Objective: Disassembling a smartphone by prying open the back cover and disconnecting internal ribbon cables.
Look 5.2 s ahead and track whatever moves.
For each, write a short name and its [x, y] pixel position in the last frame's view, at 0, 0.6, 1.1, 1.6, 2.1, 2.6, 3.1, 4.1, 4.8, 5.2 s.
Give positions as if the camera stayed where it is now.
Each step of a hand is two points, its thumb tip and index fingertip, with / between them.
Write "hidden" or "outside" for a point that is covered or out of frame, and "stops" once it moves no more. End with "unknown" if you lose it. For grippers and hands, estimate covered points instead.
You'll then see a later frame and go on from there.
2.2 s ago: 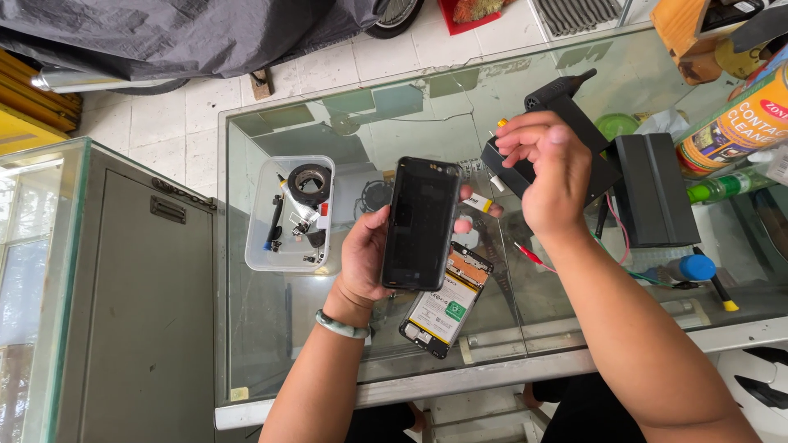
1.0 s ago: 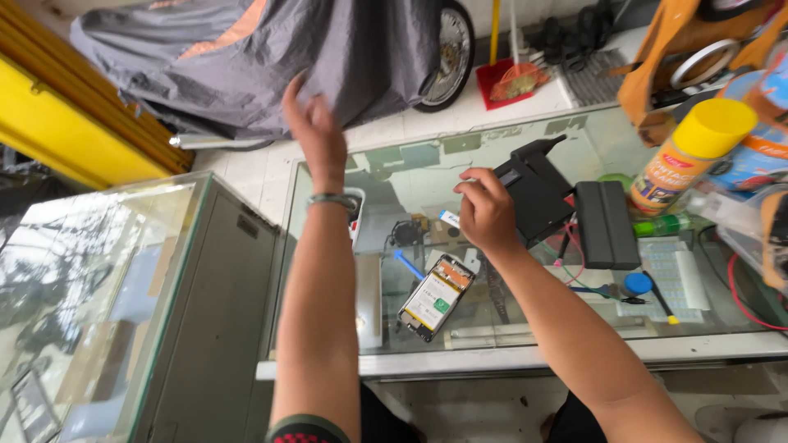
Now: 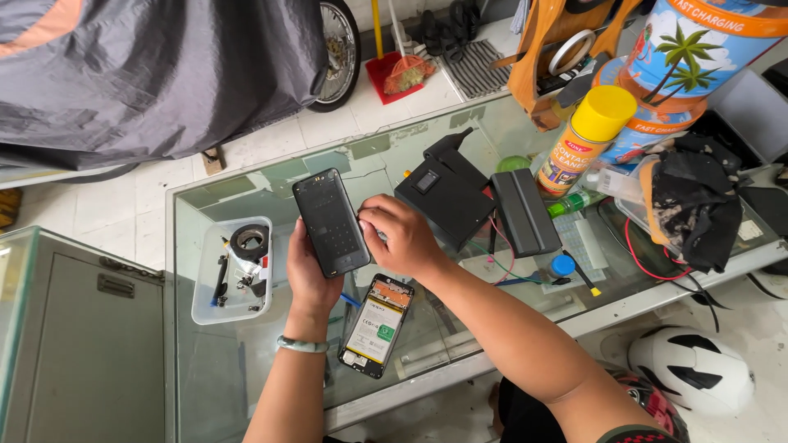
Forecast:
black phone back cover: [330, 223] [333, 219] [314, 225] [304, 222] [310, 211] [337, 218] [362, 222] [379, 225] [349, 223] [329, 218]
dark patterned cloth: [694, 203] [694, 203] [689, 175] [659, 187] [343, 244] [358, 260] [388, 254] [402, 258] [392, 274] [392, 278]
left hand: [301, 222]/[318, 206] [300, 219]/[323, 201] [275, 231]/[322, 194] [266, 227]/[307, 194] [278, 224]/[321, 190] [298, 219]/[356, 202] [334, 222]/[365, 209] [357, 233]/[373, 211] [324, 233]/[341, 214] [297, 227]/[336, 203]
right hand: [365, 218]/[359, 223] [396, 196]/[395, 199] [684, 177]/[699, 160] [724, 168]/[727, 156] [338, 257]/[335, 243] [355, 241]/[341, 242] [388, 209]/[372, 206] [392, 200]/[395, 201] [373, 234]/[374, 226] [377, 248]/[375, 247]

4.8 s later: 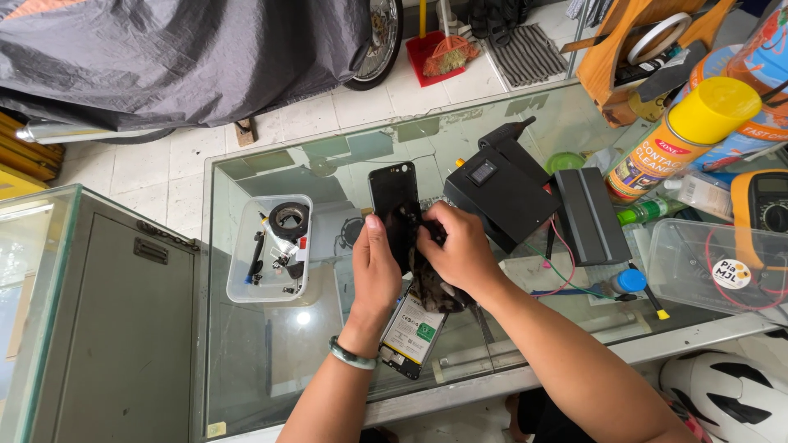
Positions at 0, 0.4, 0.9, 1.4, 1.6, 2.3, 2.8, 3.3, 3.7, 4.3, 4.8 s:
black phone back cover: [398, 215] [379, 209] [371, 215] [381, 216] [396, 218] [342, 212] [354, 219] [354, 214] [354, 214] [356, 216] [394, 216]
dark patterned cloth: [436, 273] [436, 278] [465, 217] [434, 244] [436, 258] [426, 246] [448, 244] [422, 270] [393, 279] [439, 262] [437, 220]
left hand: [371, 224]/[388, 204] [346, 216]/[387, 193] [340, 218]/[374, 181] [358, 225]/[389, 184] [367, 228]/[392, 185] [304, 230]/[339, 178] [311, 246]/[368, 184] [313, 227]/[379, 184] [306, 230]/[380, 182] [308, 231]/[393, 187] [357, 212]/[413, 189]
right hand: [421, 229]/[423, 220] [424, 245]/[422, 244] [500, 178]/[501, 172] [434, 213]/[433, 208] [419, 222]/[422, 226] [436, 221]/[428, 210] [403, 260]/[388, 261] [435, 254]/[421, 238] [402, 273]/[384, 264] [480, 236]/[465, 248] [443, 236]/[443, 240]

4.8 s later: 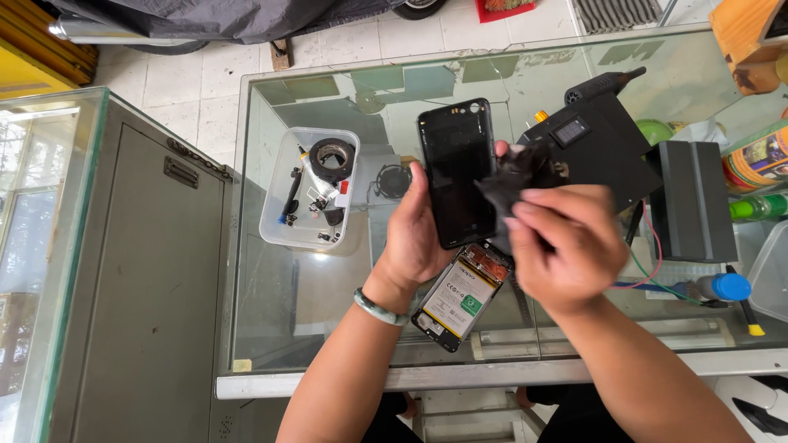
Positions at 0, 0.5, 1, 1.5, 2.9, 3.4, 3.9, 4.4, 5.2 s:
black phone back cover: [459, 174] [459, 172] [494, 195] [459, 176] [475, 205] [479, 216] [474, 235] [471, 238] [452, 174]
dark patterned cloth: [520, 187] [519, 197] [502, 235] [517, 229] [523, 251] [543, 216] [533, 249] [548, 241] [504, 250]
left hand: [416, 163]/[487, 144] [421, 165]/[495, 154] [459, 180]/[507, 187] [418, 159]/[486, 160] [459, 180]/[471, 144] [460, 194]/[482, 159] [465, 210]/[485, 192] [466, 187]/[507, 181] [456, 236]/[440, 128]
right hand: [525, 208]/[524, 213] [457, 217]/[449, 215] [507, 183]/[487, 185] [473, 199]/[456, 210] [536, 156]/[514, 151] [558, 145]/[564, 139] [520, 163]/[517, 181] [532, 156]/[520, 150] [498, 181]/[496, 166]

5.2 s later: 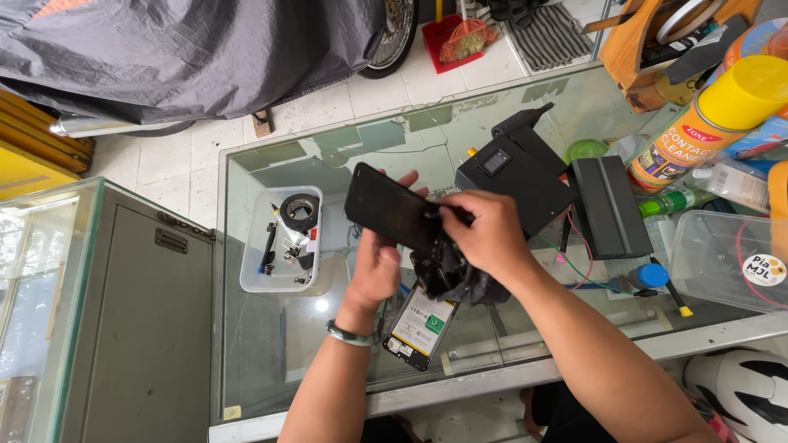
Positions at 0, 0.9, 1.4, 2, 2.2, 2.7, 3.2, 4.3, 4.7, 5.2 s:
black phone back cover: [396, 209] [389, 228] [409, 237] [376, 225] [379, 226] [409, 236] [418, 239] [370, 222] [374, 225] [375, 228]
dark patterned cloth: [456, 268] [455, 278] [461, 283] [452, 282] [458, 280] [466, 282] [468, 285] [470, 241] stops
left hand: [398, 259]/[380, 173] [351, 231]/[395, 187] [374, 216]/[425, 200] [326, 215]/[386, 187] [329, 215]/[385, 185] [372, 217]/[419, 191] [393, 218]/[432, 186] [308, 228]/[383, 176] [308, 227]/[390, 174] [308, 227]/[395, 178]
right hand: [441, 210]/[436, 198] [420, 223]/[425, 216] [420, 219]/[419, 217] [419, 238]/[417, 230] [427, 241]/[420, 230] [424, 222]/[426, 213] [428, 214]/[435, 207] [504, 175]/[511, 165] [512, 173]/[522, 164] [500, 176]/[506, 168]

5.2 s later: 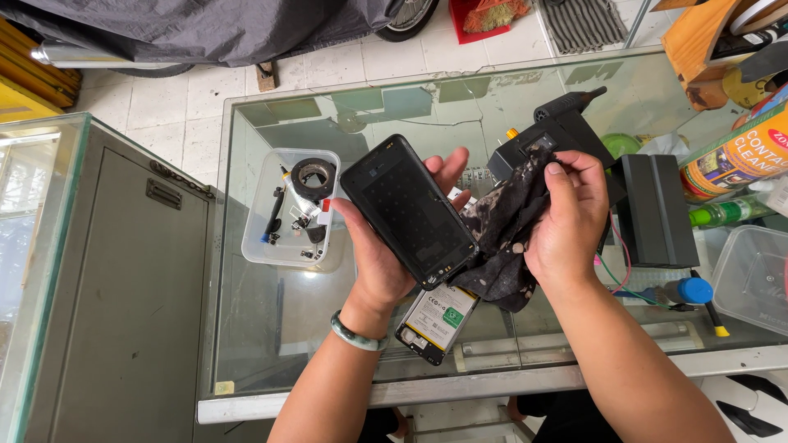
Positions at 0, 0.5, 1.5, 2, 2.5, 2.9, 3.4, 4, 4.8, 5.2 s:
black phone back cover: [409, 212] [424, 219] [431, 224] [437, 228] [452, 245] [461, 252] [464, 265] [441, 188] [396, 218] [424, 238]
dark patterned cloth: [507, 234] [496, 244] [499, 241] [512, 215] [517, 187] [513, 195] [503, 239] [480, 243] [465, 239] [461, 267]
left hand: [331, 203]/[439, 156] [354, 201]/[459, 176] [365, 188]/[473, 173] [374, 188]/[479, 171] [401, 189]/[492, 194] [423, 185]/[499, 207] [444, 192]/[494, 215] [443, 266]/[383, 154] [400, 299]/[385, 179] [453, 318]/[423, 197]
right hand: [550, 166]/[558, 158] [515, 185]/[517, 173] [491, 210]/[496, 157] [548, 164]/[557, 152] [537, 179]/[551, 164] [519, 187]/[533, 171] [484, 201]/[482, 188] [502, 181]/[507, 164] [479, 187]/[462, 186] [452, 191]/[451, 204]

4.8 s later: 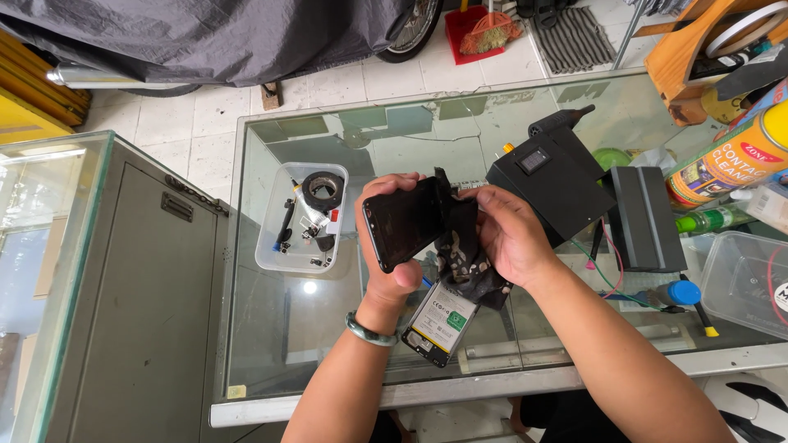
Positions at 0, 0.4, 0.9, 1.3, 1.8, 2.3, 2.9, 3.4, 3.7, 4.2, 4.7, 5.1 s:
black phone back cover: [405, 223] [430, 241] [412, 234] [432, 244] [423, 240] [420, 236] [413, 229] [408, 219] [404, 216] [397, 229] [401, 234] [407, 241]
dark patterned cloth: [467, 246] [464, 274] [463, 239] [467, 277] [466, 281] [473, 279] [474, 203] stops
small blue-handled brush: [624, 297] [624, 297] [624, 297] [624, 297] [624, 297] [624, 297] [624, 297] [604, 301] [584, 235] [472, 213] [452, 218] [452, 223]
left hand: [410, 297]/[394, 188] [459, 314]/[428, 205] [430, 312]/[399, 202] [446, 327]/[430, 214] [422, 313]/[420, 204] [397, 306]/[402, 200] [363, 292]/[397, 169] [353, 262]/[405, 168] [351, 255]/[404, 168] [366, 293]/[404, 185] [374, 293]/[404, 189] [385, 303]/[414, 199]
right hand: [479, 197]/[463, 196] [454, 200]/[453, 213] [485, 189]/[472, 176] [460, 198]/[456, 217] [451, 203]/[451, 219] [452, 207]/[448, 214] [601, 285]/[584, 282] [590, 294]/[595, 296] [616, 202]/[626, 197] [493, 208]/[497, 207] [463, 216]/[452, 208] [455, 221]/[444, 223]

